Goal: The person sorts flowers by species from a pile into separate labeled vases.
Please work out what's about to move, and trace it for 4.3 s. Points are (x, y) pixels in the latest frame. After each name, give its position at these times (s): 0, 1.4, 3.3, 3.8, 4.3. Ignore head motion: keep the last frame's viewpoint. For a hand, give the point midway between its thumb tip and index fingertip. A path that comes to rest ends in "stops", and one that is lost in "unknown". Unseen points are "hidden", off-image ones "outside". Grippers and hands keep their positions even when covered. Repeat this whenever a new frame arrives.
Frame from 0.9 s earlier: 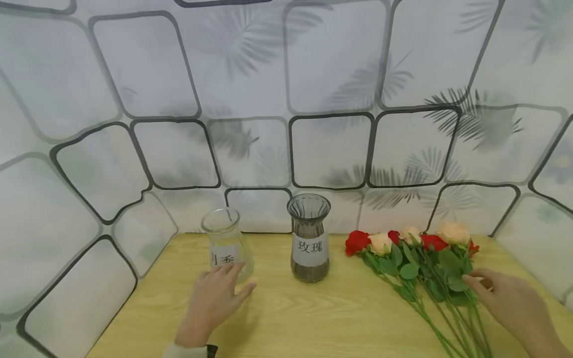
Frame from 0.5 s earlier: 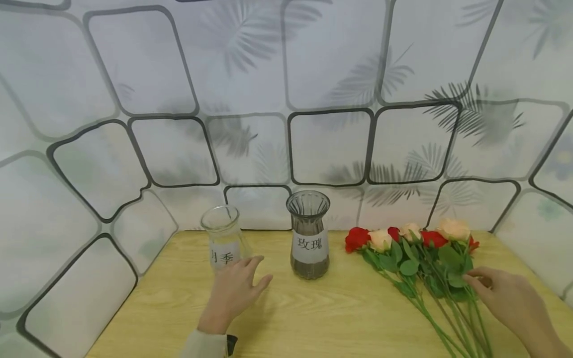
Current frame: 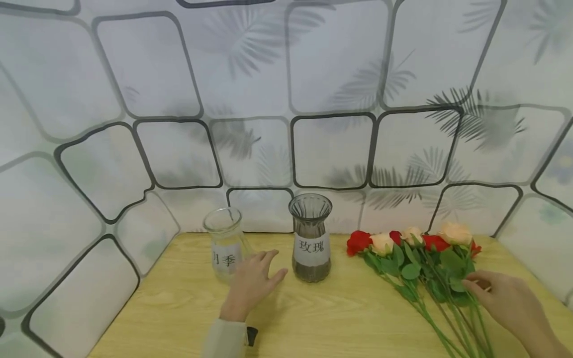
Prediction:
left hand: (282, 260) (299, 251) (304, 249) stops
right hand: (462, 282) (449, 281) (451, 296) (451, 298) (433, 299)

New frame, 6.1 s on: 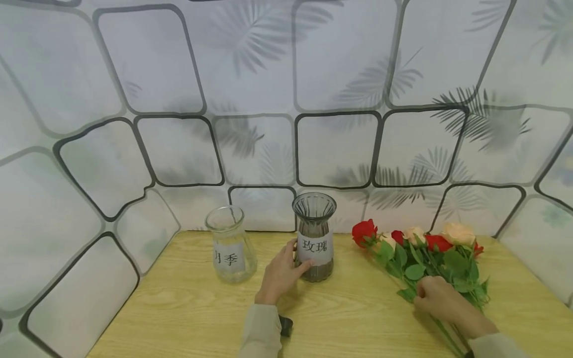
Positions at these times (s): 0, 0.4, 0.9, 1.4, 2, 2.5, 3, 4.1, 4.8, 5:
bright red open rose: (387, 260) (391, 251) (409, 242) (431, 240) (444, 231) (476, 250) (472, 249) (492, 269) (488, 261) (487, 259)
right hand: (418, 302) (418, 298) (419, 295) (416, 291) (408, 275) (407, 271) (413, 262) (427, 254) (426, 245) (426, 242)

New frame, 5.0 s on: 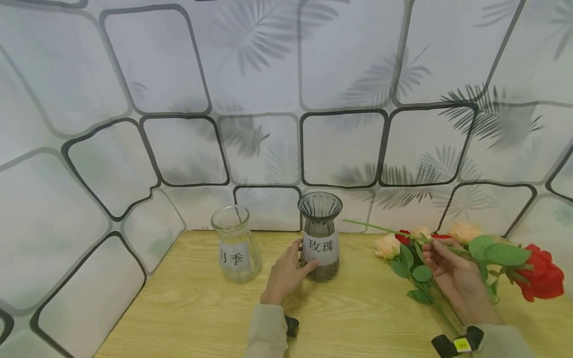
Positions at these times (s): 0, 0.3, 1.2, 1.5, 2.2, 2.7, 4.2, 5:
bright red open rose: (498, 260) (497, 257) (491, 243) (485, 237) (474, 217) (456, 194) (376, 172) (349, 192)
right hand: (434, 242) (436, 239) (424, 227) (418, 222) (400, 210) (383, 203) (341, 200) (357, 215)

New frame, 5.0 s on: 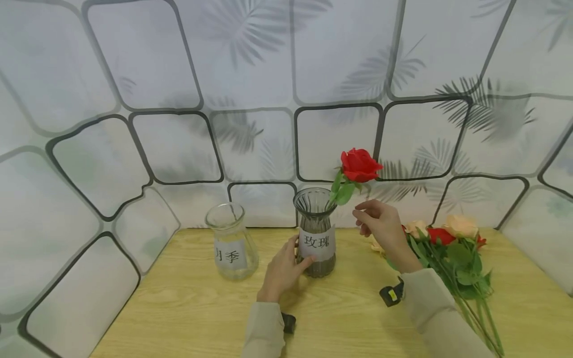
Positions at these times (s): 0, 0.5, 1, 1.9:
right hand: (353, 211) (372, 217) (388, 228) (415, 243)

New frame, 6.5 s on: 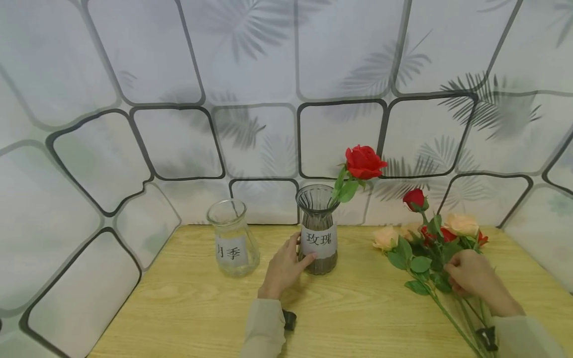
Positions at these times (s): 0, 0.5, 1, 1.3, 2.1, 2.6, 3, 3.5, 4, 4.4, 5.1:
dark red rose: (434, 235) (440, 225) (447, 228) (445, 231) (468, 237) (481, 244) (486, 242) (485, 242) (478, 237) (481, 234) (473, 222)

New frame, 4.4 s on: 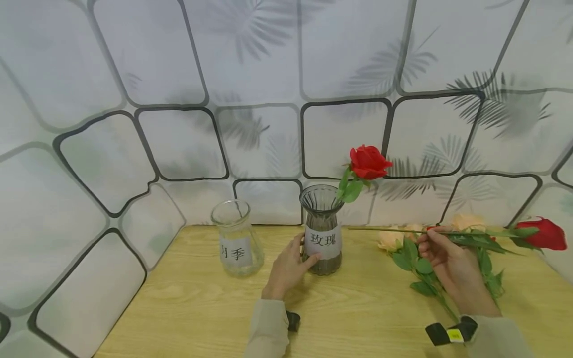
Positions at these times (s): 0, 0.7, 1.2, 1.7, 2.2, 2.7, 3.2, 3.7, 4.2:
dark red rose: (489, 235) (481, 223) (477, 215) (472, 207) (453, 200) (436, 195) (406, 184) (387, 175) (388, 171)
right hand: (429, 230) (423, 216) (417, 208) (402, 204) (378, 202) (367, 199) (353, 198) (344, 197) (354, 183)

